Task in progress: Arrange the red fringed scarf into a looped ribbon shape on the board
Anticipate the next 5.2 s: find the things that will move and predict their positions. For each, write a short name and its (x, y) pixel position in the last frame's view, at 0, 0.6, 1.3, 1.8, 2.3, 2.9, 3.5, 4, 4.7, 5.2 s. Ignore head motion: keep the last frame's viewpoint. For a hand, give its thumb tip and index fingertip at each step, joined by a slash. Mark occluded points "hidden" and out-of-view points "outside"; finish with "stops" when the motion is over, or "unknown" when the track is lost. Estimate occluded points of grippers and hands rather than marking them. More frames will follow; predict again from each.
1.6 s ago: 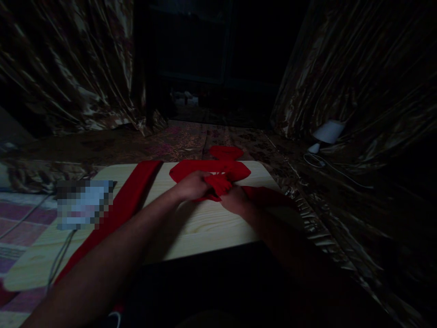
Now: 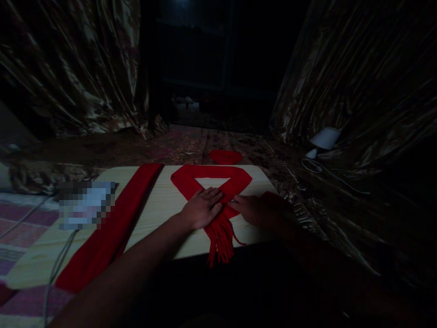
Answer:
red fringed scarf: (218, 200) (222, 201) (221, 202) hidden hidden (220, 199) (220, 198) (220, 200) (227, 202) (215, 201)
right hand: (236, 209)/(231, 207) (250, 210)/(246, 211) (255, 209)/(250, 203) unknown

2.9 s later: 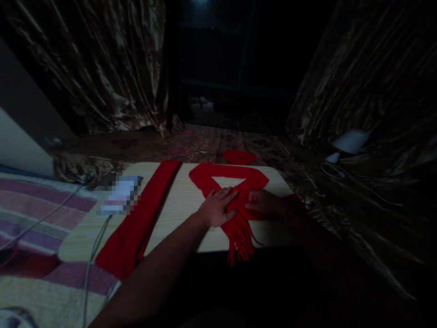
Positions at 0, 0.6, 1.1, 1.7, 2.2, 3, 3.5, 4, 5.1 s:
red fringed scarf: (237, 199) (237, 198) (236, 200) (246, 202) (234, 201) (228, 203) (229, 203) (232, 206) (236, 203)
left hand: (236, 213)/(237, 192) (238, 215)/(238, 197) (237, 216)/(237, 197) (239, 223)/(238, 198) (215, 186)/(217, 176) (222, 217)/(224, 182) (220, 215)/(224, 182) (220, 214)/(227, 199) (228, 220)/(229, 195)
right hand: (247, 207)/(251, 204) (246, 210)/(252, 208) (276, 215)/(279, 214) (280, 184)/(271, 188) (216, 190)/(215, 193) (217, 193)/(216, 195) (218, 194)/(216, 198) (249, 213)/(247, 210) (275, 184)/(259, 188)

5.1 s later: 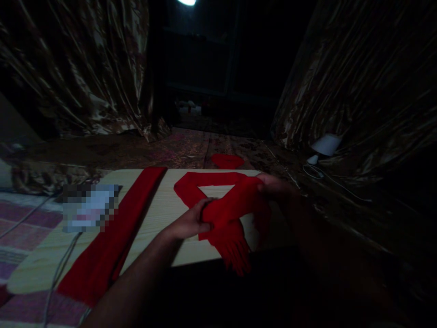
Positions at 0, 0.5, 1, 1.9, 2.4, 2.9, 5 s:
red fringed scarf: (221, 210) (216, 202) (215, 205) (213, 201) (212, 205) (208, 205) (214, 208)
left hand: (214, 228)/(215, 201) (205, 201)/(206, 204) (194, 198)/(178, 182) (177, 179)/(178, 175) (178, 203)/(180, 184) (186, 203)/(183, 197) (167, 208)/(160, 195)
right hand: (257, 189)/(243, 193) (218, 140)/(207, 149) (202, 168)/(201, 172) (215, 192)/(205, 188) (203, 186)/(203, 185) (193, 185)/(192, 182) unknown

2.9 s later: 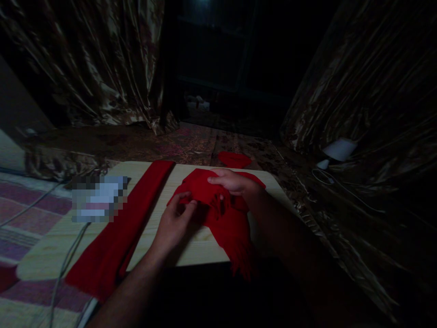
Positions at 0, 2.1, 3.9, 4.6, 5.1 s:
red fringed scarf: (218, 204) (223, 207) (229, 205) (225, 200) (225, 200)
left hand: (197, 201)/(193, 194) (176, 204)/(169, 190) (213, 190)/(212, 175) (217, 188)/(209, 175) (215, 183)/(210, 174)

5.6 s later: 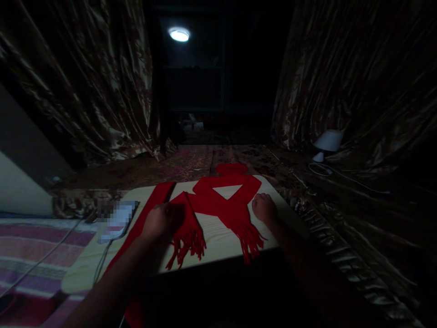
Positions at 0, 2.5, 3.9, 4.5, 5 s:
right hand: (256, 200)/(256, 201) (254, 199)/(253, 199) (254, 199)/(253, 198) (254, 199)/(253, 199) (241, 199)/(239, 196)

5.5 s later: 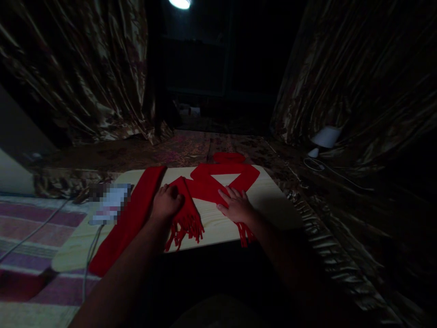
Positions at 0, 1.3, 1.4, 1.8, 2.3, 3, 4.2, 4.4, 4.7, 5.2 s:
long folded red scarf: (132, 215) (146, 212) (147, 213) (144, 211) stops
left hand: (180, 195)/(176, 189) (151, 182)/(152, 178) (152, 186)/(153, 184) (165, 193)/(166, 191) (165, 195)/(167, 193) (166, 189)/(165, 192) (168, 191)/(166, 194) (166, 192)/(165, 195) (170, 202)/(170, 206) (171, 205)/(172, 208)
right hand: (217, 206)/(219, 190) (253, 188)/(252, 185) stops

